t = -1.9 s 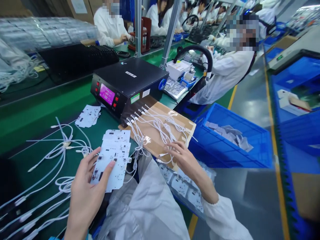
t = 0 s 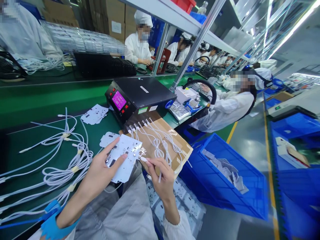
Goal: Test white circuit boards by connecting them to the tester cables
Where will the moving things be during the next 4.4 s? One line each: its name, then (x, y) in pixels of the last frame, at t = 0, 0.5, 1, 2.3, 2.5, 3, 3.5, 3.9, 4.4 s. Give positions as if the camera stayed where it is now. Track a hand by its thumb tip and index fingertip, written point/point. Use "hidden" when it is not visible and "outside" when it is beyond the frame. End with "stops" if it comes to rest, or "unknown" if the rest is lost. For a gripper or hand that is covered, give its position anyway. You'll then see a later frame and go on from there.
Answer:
white circuit board: (124, 157) (122, 160) (129, 168) (133, 168) (142, 161) (142, 165) (140, 164) (150, 164) (150, 164)
white circuit board: (94, 115) (94, 115) (94, 115) (94, 115) (94, 115) (94, 115) (94, 115) (100, 115) (99, 113)
white tester cable: (156, 151) (153, 155) (152, 142) (152, 142) (152, 142) (158, 145) stops
left hand: (128, 151)/(119, 139) (127, 155)/(118, 141) (134, 162)/(133, 152) (143, 162)/(141, 152) (147, 161)/(146, 150) (148, 166)/(147, 162) (109, 116)/(108, 115) (101, 119)/(94, 115) (103, 113)/(94, 110)
right hand: (149, 163)/(146, 161) (163, 159)/(159, 161) (147, 150)/(143, 148) (146, 153)/(140, 152) (150, 162)/(149, 152) (155, 182)/(151, 174) (146, 176)/(141, 168) (163, 185)/(157, 174) (174, 190)/(164, 182)

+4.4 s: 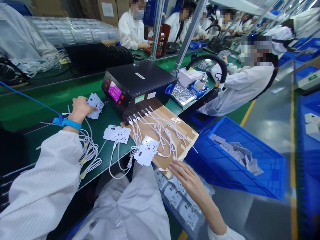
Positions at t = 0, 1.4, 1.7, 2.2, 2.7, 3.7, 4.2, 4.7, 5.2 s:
white circuit board: (94, 107) (132, 141) (131, 142) (132, 144) (140, 155) (139, 160) (146, 158) (161, 155) (153, 163)
white circuit board: (97, 103) (127, 138) (127, 138) (127, 140) (135, 153) hidden hidden (149, 161) (127, 142)
white tester cable: (170, 140) (167, 139) (166, 139) (165, 138) (164, 139) (161, 138) (165, 143) (167, 139) (170, 143)
left hand: (102, 107)/(92, 104) (134, 136)/(126, 122) (134, 139)/(127, 123) (136, 140)/(130, 125) (143, 154)/(139, 143) (144, 161)/(145, 148) (147, 157)/(145, 148) (156, 155)/(151, 148) (134, 140)/(125, 132)
right hand: (178, 175)/(167, 168) (157, 154)/(155, 151) (156, 154)/(154, 151) (157, 156)/(154, 152) (167, 142)/(161, 136) (146, 151)/(142, 149) (156, 171)/(156, 168) (173, 170)/(170, 166) (172, 176)/(166, 168)

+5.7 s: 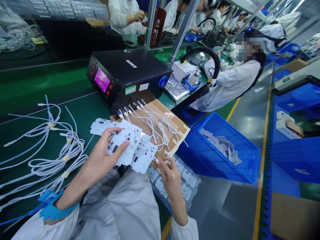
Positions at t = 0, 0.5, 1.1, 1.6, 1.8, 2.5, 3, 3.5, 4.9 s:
white circuit board: (125, 142) (141, 154) (149, 162) (148, 147) (146, 146) (144, 147) (146, 149) (147, 148) (159, 151)
white tester cable: (173, 129) (175, 131) (175, 130) (175, 134) (175, 134) (176, 134) (177, 134) (175, 134) (173, 127)
left hand: (131, 140)/(122, 130) (142, 153)/(139, 143) (149, 161)/(151, 154) (150, 143)/(142, 135) (147, 143)/(139, 132) (146, 151)/(138, 131) (143, 142)/(140, 132) (148, 145)/(138, 131) (163, 146)/(157, 135)
right hand: (160, 165)/(156, 159) (172, 151)/(176, 152) (180, 147)/(182, 148) (168, 149)/(168, 148) (165, 148)/(165, 149) (164, 150)/(164, 150) (164, 152)/(165, 152) (173, 149)/(171, 141) (160, 134)/(161, 132)

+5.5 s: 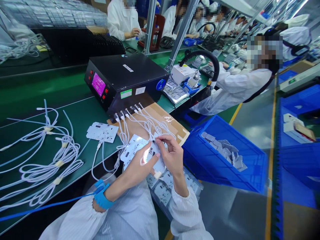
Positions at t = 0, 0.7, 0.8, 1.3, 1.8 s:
white circuit board: (155, 158) (157, 156) (158, 156) (161, 149) (172, 148)
right hand: (157, 140)/(157, 138) (159, 141)/(159, 139) (159, 141)/(159, 138) (164, 148)/(162, 139) (183, 158)/(177, 150)

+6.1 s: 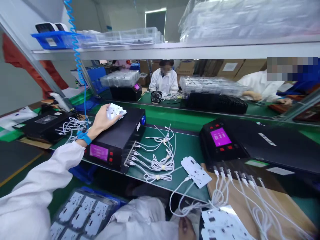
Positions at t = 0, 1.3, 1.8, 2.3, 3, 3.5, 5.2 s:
white circuit board: hidden hidden hidden hidden hidden (152, 112) (158, 114)
left hand: (121, 115)/(110, 105) (122, 118)/(112, 106) (121, 120)/(112, 106) (118, 117)/(109, 104) (123, 124)/(116, 105) (154, 112)/(149, 103) (159, 114)/(158, 106)

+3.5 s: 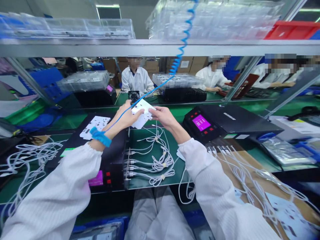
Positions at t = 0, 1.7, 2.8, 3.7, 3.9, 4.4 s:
white circuit board: (142, 113) (145, 114) (154, 116) stops
left hand: (144, 113)/(136, 104) (146, 114)/(143, 106) (149, 122)/(154, 115) (148, 122)/(155, 115) (149, 122)/(154, 115) (152, 126)/(152, 114)
right hand: (146, 109)/(146, 109) (154, 119)/(153, 121) (152, 119)/(150, 120) (154, 117)/(152, 120) stops

